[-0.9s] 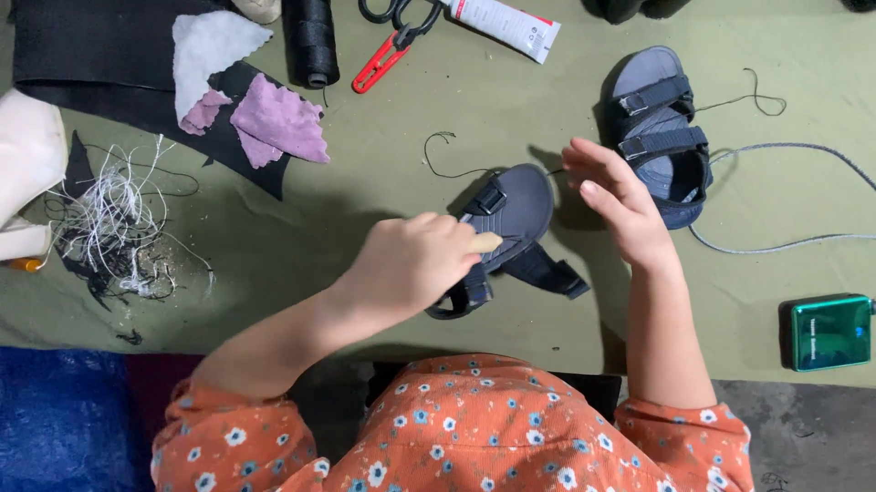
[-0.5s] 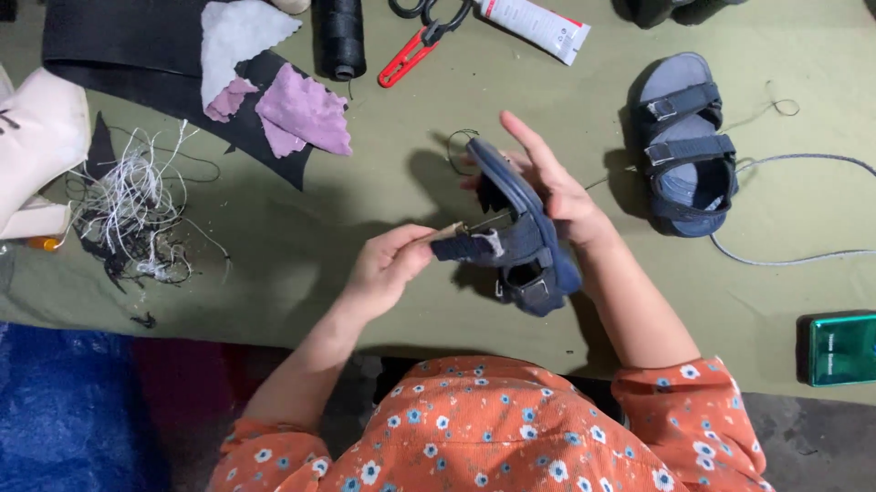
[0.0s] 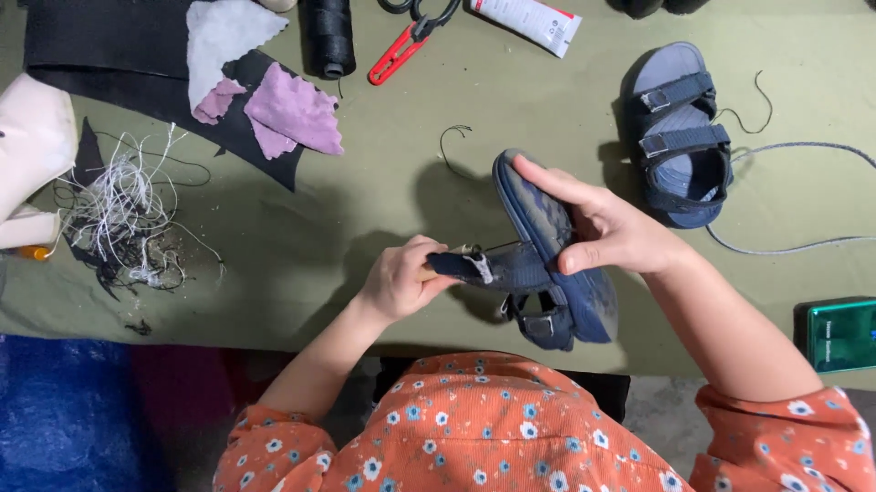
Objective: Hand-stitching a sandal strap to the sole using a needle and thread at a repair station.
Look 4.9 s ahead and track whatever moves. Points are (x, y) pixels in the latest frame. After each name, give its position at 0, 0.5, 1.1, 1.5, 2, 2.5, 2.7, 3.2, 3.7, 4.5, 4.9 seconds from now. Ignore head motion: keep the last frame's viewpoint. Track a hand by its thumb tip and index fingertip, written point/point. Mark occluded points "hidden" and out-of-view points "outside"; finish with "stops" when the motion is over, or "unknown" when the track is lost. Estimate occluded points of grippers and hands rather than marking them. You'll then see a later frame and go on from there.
navy sandal with loose strap: (550, 254) (585, 255) (612, 255) (623, 251) (638, 262) (640, 259) (648, 259) (650, 262) (644, 245) (612, 241) (573, 236)
wooden-handled stitching awl: (431, 269) hidden hidden hidden (490, 299) (496, 292) (499, 290) (500, 296) hidden hidden hidden
length of black stitching thread: (458, 171) (485, 201) (481, 174) stops
left hand: (456, 272)/(440, 246) (479, 277)/(491, 255) (487, 278)/(485, 235) (499, 281)/(488, 265) (507, 289)/(520, 252) (501, 269)/(511, 247) (503, 297)/(521, 250) (514, 292)/(524, 249) (514, 257)/(513, 244) (507, 244)/(514, 224) (500, 218)/(492, 211)
right hand: (560, 277)/(518, 162) (576, 266)/(540, 159) (603, 254)/(559, 163) (607, 251)/(561, 158) (635, 258)/(567, 171) (634, 250)/(566, 170) (640, 252)/(570, 171) (643, 261)/(574, 177) (622, 242)/(569, 156) (564, 261)/(535, 152) (529, 247)/(542, 145)

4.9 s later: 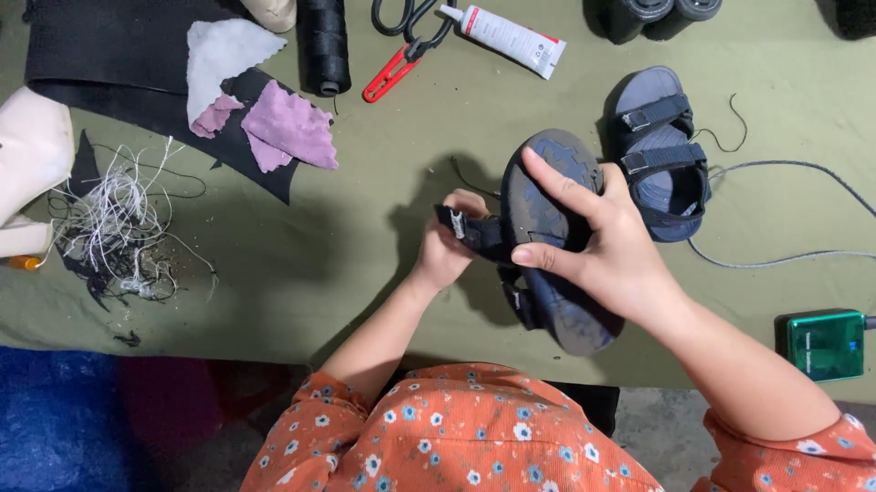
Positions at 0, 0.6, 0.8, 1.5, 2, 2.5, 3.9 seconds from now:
navy sandal with loose strap: (558, 243) (535, 241) (536, 245) (525, 246) (517, 249) (520, 249) (457, 254)
length of black stitching thread: (476, 189) (476, 189) (476, 189) (476, 189) (476, 189) (476, 189) (568, 216)
left hand: (490, 227)/(483, 220) (479, 246)/(483, 230) (484, 257)/(482, 244) (468, 243)/(478, 240) (482, 240)/(484, 232) (490, 235)/(486, 235) (518, 212)/(480, 232)
right hand: (516, 253)/(528, 156) (497, 251)/(506, 159) (500, 255)/(503, 167) (481, 259)/(496, 168) (473, 270)/(478, 186) (483, 263)/(497, 176) (476, 240)/(487, 248)

